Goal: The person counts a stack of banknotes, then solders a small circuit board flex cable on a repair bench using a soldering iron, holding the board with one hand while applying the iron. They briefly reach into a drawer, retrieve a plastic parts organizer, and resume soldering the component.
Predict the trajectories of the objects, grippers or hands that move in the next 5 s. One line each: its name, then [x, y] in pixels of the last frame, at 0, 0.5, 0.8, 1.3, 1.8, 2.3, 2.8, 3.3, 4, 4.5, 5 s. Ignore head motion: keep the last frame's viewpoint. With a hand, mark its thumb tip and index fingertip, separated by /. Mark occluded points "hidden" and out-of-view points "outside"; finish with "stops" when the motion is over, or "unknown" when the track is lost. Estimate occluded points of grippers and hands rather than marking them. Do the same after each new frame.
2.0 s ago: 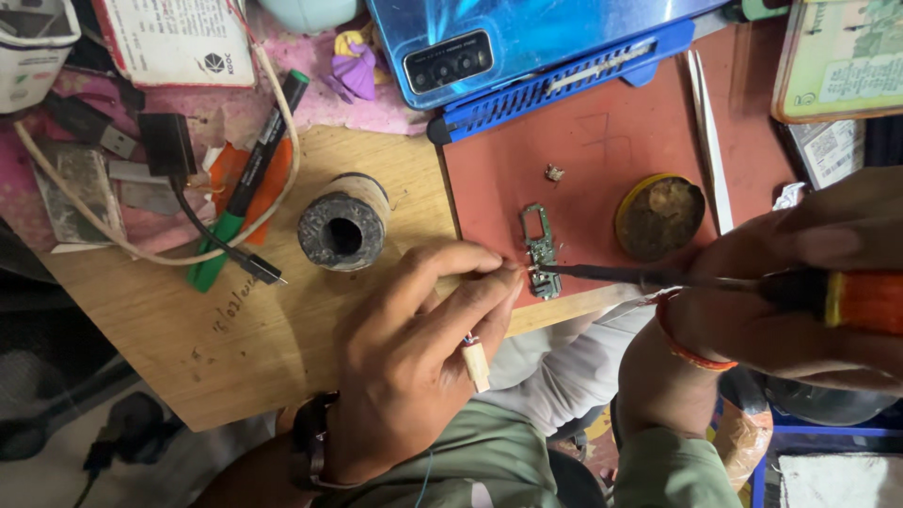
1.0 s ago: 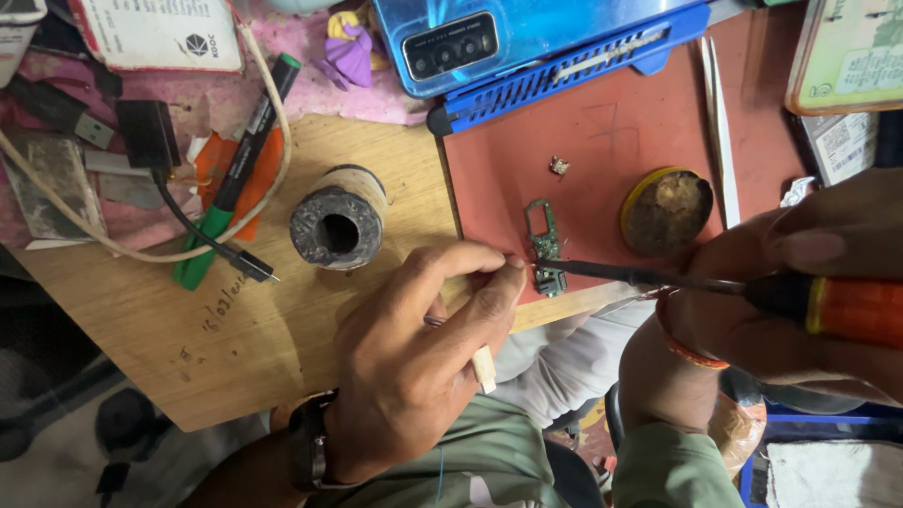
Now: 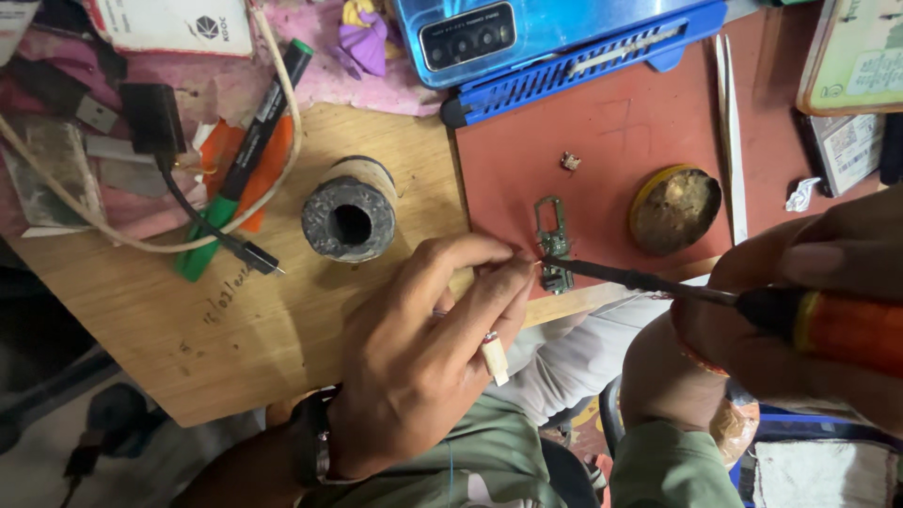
orange-handled soldering iron: [807, 320] [794, 321] [784, 318] [867, 285] [871, 315] [825, 334] [805, 337] [778, 344] [763, 344] [762, 340] [780, 340]
left hand: [506, 289]/[526, 259] [517, 282]/[513, 263] [517, 282]/[512, 268] [519, 280]/[510, 261] [503, 292]/[517, 266] [515, 282]/[516, 267] [506, 299]/[515, 274] [503, 308]/[516, 285] [494, 312]/[511, 296] [497, 315]/[508, 300] [495, 317]/[512, 287]
right hand: [816, 265]/outside [823, 267]/outside [830, 267]/outside [841, 271]/outside [830, 294]/outside [802, 306]/outside [797, 318]/outside [786, 360]/[807, 277] [735, 400]/[777, 286] [740, 404]/[768, 284] [725, 310]/[796, 232]

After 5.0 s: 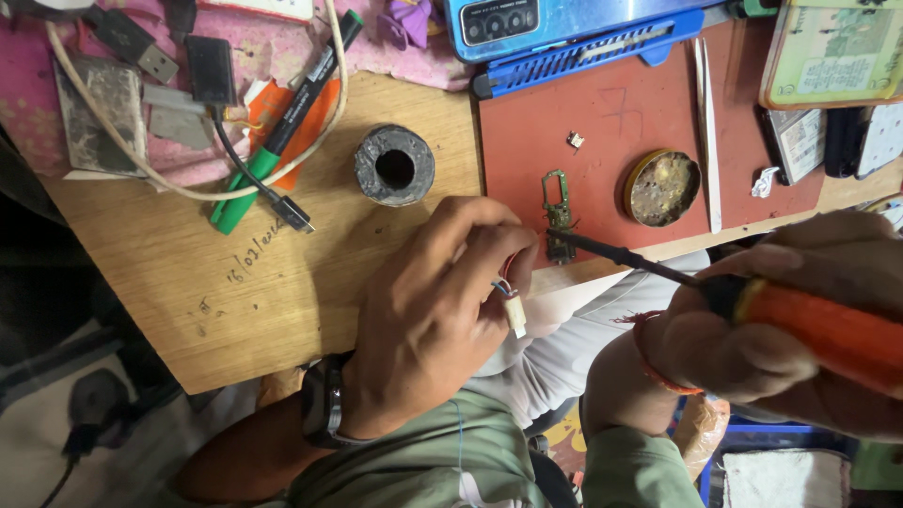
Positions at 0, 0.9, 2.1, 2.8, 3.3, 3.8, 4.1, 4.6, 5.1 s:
orange-handled soldering iron: [748, 302] [836, 326] [796, 307] [767, 285] [750, 300] [746, 297] [750, 298] [764, 285] [788, 264]
left hand: [500, 287]/[521, 251] [518, 271]/[535, 228] [523, 259]/[539, 233] [532, 282]/[549, 235] [526, 283]/[543, 248] [519, 280]/[538, 249] [523, 269]/[537, 251] [516, 266]/[535, 249] [520, 265]/[536, 235]
right hand: [701, 280]/[758, 207] [842, 343]/[856, 326] [861, 357]/[835, 280] [851, 298]/[778, 240] [838, 298]/[790, 243] [821, 293]/[791, 240] [808, 292]/[792, 241] [811, 301]/[793, 255] [814, 179]/outside

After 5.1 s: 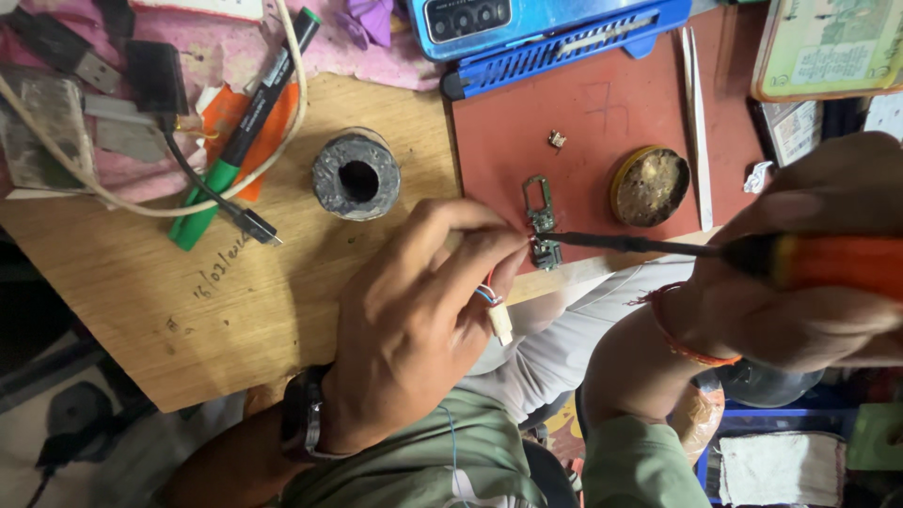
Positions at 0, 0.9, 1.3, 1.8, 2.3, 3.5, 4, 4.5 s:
orange-handled soldering iron: [783, 261] [826, 281] [817, 296] [809, 296] [802, 281] [885, 264] [821, 303] [815, 316]
cream USB plug with thin wires: [499, 320] [487, 314] [479, 318] [483, 318] [476, 317] [458, 310] [485, 307] [487, 314]
left hand: [504, 268]/[517, 238] [501, 249]/[511, 214] [459, 275]/[505, 235] [498, 264]/[503, 228] [484, 269]/[490, 234] [499, 264]/[490, 242] [506, 256]/[495, 236] [508, 261]/[495, 244]
right hand: [810, 171]/outside outside/[896, 305] outside outside outside outside/[896, 268] [866, 322]/[862, 311] [815, 319]/[826, 304]

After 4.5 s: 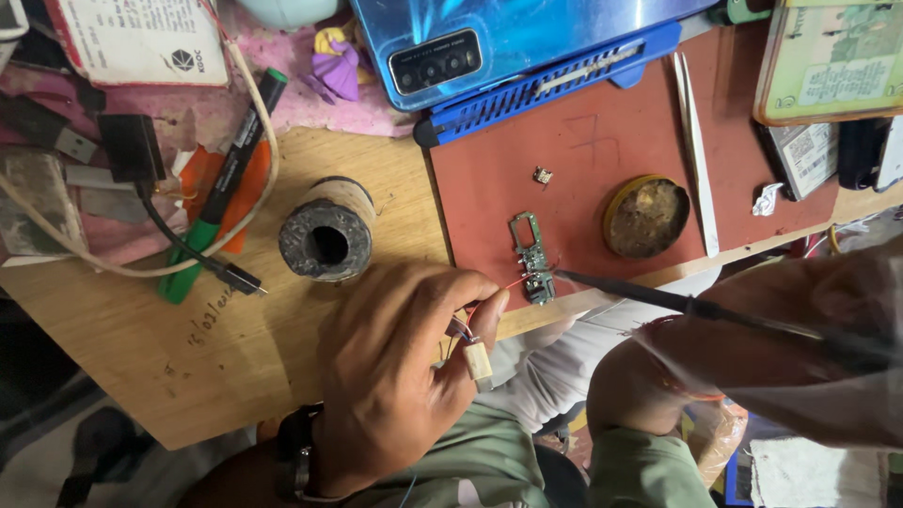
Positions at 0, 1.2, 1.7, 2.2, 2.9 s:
orange-handled soldering iron: [840, 343] [804, 345] [785, 340] [785, 332] [765, 322]
cream USB plug with thin wires: [477, 360] [491, 364] [495, 365] [500, 358] [500, 357]
left hand: [500, 301]/[483, 288] [484, 334]/[490, 300] [487, 335]/[490, 309] [473, 327]/[486, 301] [482, 329]/[488, 298]
right hand: [840, 348]/[853, 328] [711, 295]/[849, 299] [677, 325]/[768, 280] [697, 335]/[776, 270] [751, 327]/[802, 253]

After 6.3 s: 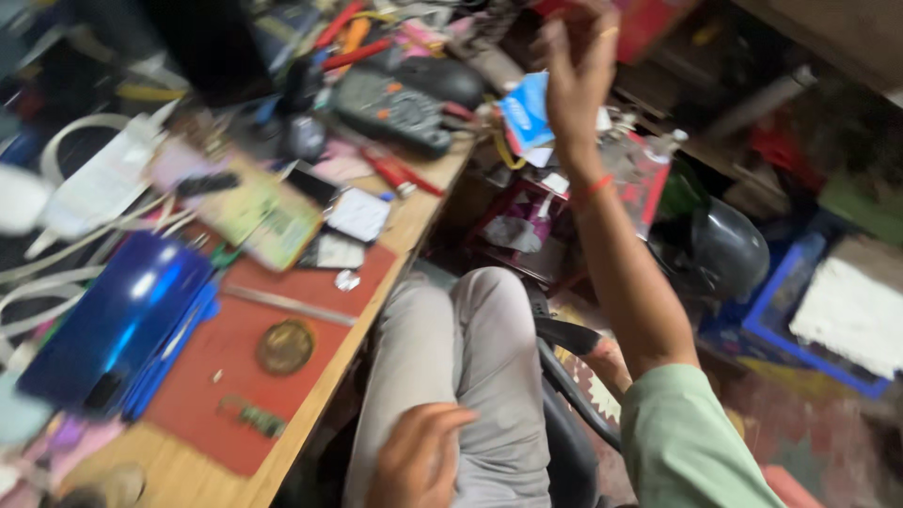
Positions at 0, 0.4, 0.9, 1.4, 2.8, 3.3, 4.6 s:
clear plastic parts organizer: hidden hidden hidden hidden [747, 49] [732, 248] [417, 491]
yellow-handled tool: hidden [756, 17] [730, 55] [715, 78] [638, 180] stops
left hand: [448, 432]/[461, 420] [642, 377]/[625, 364] [658, 310]/[639, 311] [643, 329]/[632, 331] unknown
right hand: outside [765, 84]/[775, 80] [707, 10]/outside [712, 84]/[714, 88] [802, 40]/[782, 47] [825, 285]/[793, 270] [427, 381]/[434, 364]

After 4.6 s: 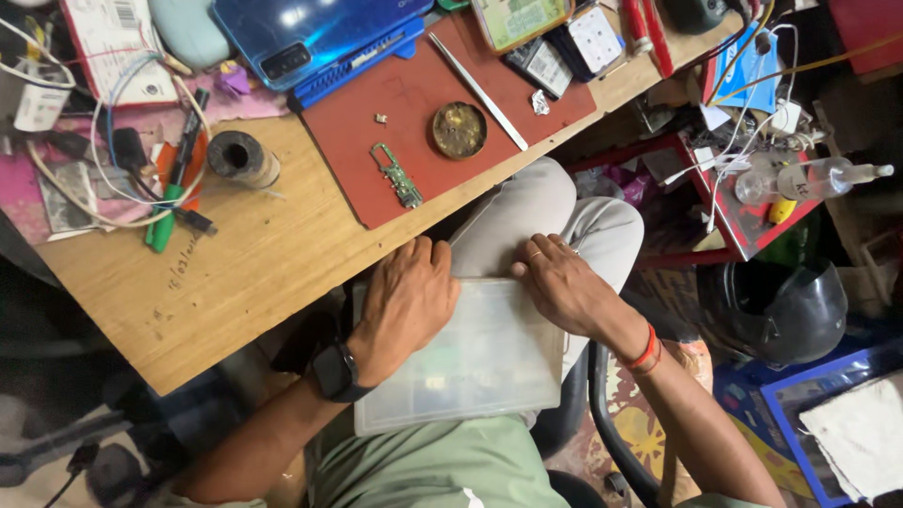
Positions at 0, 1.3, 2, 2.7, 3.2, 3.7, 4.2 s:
clear plastic parts organizer: [460, 354] [473, 406] [467, 411] [459, 410] [455, 409] [450, 407] [465, 355]
left hand: [451, 275]/[436, 269] outside outside outside outside outside/[447, 502] [436, 342]/[437, 304]
right hand: [517, 268]/[526, 258] [530, 396]/[523, 377] [492, 406]/[478, 389] [507, 407]/[481, 390] [516, 414]/[513, 404] [511, 320]/[513, 319] [475, 160]/[455, 154]

